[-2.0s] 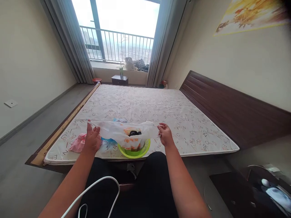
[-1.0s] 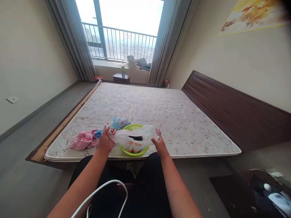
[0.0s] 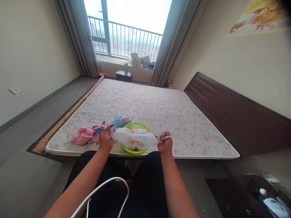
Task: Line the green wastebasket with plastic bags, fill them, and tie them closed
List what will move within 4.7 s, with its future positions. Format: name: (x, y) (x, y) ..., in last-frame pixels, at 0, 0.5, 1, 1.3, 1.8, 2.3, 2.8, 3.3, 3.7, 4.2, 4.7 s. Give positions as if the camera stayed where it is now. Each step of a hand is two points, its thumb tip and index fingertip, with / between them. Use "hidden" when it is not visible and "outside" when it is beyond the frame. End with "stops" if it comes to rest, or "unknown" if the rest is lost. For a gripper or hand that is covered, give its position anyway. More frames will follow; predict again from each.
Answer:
white plastic bag with orange print and dark contents: (135, 139) (140, 147) (143, 146) (144, 142) (139, 140) (139, 137) (136, 141) (138, 140) (139, 143) (137, 136) (135, 142)
left hand: (110, 125)/(106, 121) (140, 133)/(136, 133) (141, 139)/(141, 137) (141, 143)/(141, 131) (125, 133)/(123, 133) (120, 131)/(118, 129) (131, 134)/(133, 129) (139, 144)/(139, 143) (140, 142)/(137, 144) (137, 134)/(136, 139) (137, 146)/(136, 144)
right hand: (166, 131)/(164, 135) (137, 134)/(138, 127) (144, 129)/(145, 131) (150, 125)/(152, 126) (161, 128)/(163, 131) (155, 142)/(157, 132) (145, 129)/(145, 130) (136, 131)/(134, 128) (139, 140)/(139, 138) (136, 142)/(134, 143) (138, 138)/(134, 138)

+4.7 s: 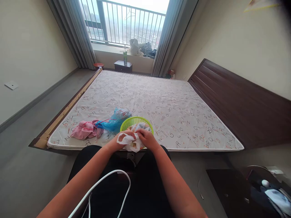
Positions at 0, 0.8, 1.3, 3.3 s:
white plastic bag with orange print and dark contents: (135, 138) (134, 141) (137, 145) hidden
left hand: (136, 142)/(136, 140) (137, 144)/(141, 143) (139, 144)/(142, 144) unknown
right hand: (138, 134)/(134, 133) (138, 134)/(139, 129) (139, 139)/(138, 142) (122, 149)/(116, 138)

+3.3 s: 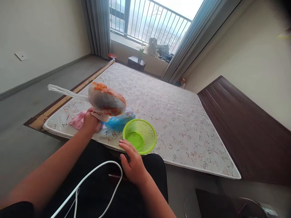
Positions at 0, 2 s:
pink towel: (80, 120) (111, 92)
right hand: (123, 157)/(119, 144) (160, 165)/(159, 163)

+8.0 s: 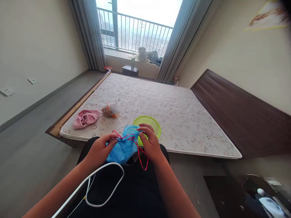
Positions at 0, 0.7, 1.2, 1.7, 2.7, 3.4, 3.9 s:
blue plastic bag with red drawstring: (124, 146) (121, 153) (122, 154) (123, 153) (124, 150) (128, 147) (129, 147)
left hand: (118, 139)/(119, 137) (109, 135)/(112, 132) (118, 144)/(121, 140) (120, 145)/(124, 144) (122, 150)/(123, 149) (112, 133)/(111, 132) (113, 134)/(114, 133)
right hand: (139, 133)/(137, 130) (128, 143)/(128, 142) (133, 142)/(131, 141) (135, 143)/(136, 142) (144, 133)/(144, 134) (166, 131)/(180, 117) (160, 131)/(158, 126)

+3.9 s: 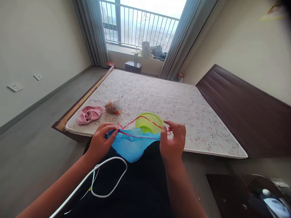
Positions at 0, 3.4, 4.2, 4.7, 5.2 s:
blue plastic bag with red drawstring: (133, 144) (79, 143) (89, 132) (100, 143) (100, 142)
left hand: (117, 130)/(117, 129) (67, 157)/(69, 155) (89, 147)/(91, 142) (81, 152)/(85, 146) (75, 145)/(79, 142)
right hand: (164, 128)/(163, 123) (112, 123)/(114, 123) (105, 130)/(109, 128) (126, 140)/(130, 140) (132, 137)/(130, 136)

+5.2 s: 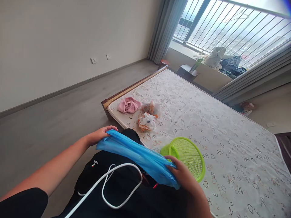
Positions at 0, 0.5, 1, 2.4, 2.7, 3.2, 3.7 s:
white plastic bag with orange print and dark contents: (151, 108) (151, 108) (151, 108) (132, 149) (138, 145) (134, 158) (146, 143)
blue plastic bag with red drawstring: (139, 157) (150, 141) (155, 134) (162, 135) stops
left hand: (113, 135)/(116, 132) (107, 125)/(107, 123) (112, 134)/(112, 133) (124, 142)/(128, 136) (116, 135)/(123, 131) (131, 152)/(136, 144) (122, 121)/(123, 123)

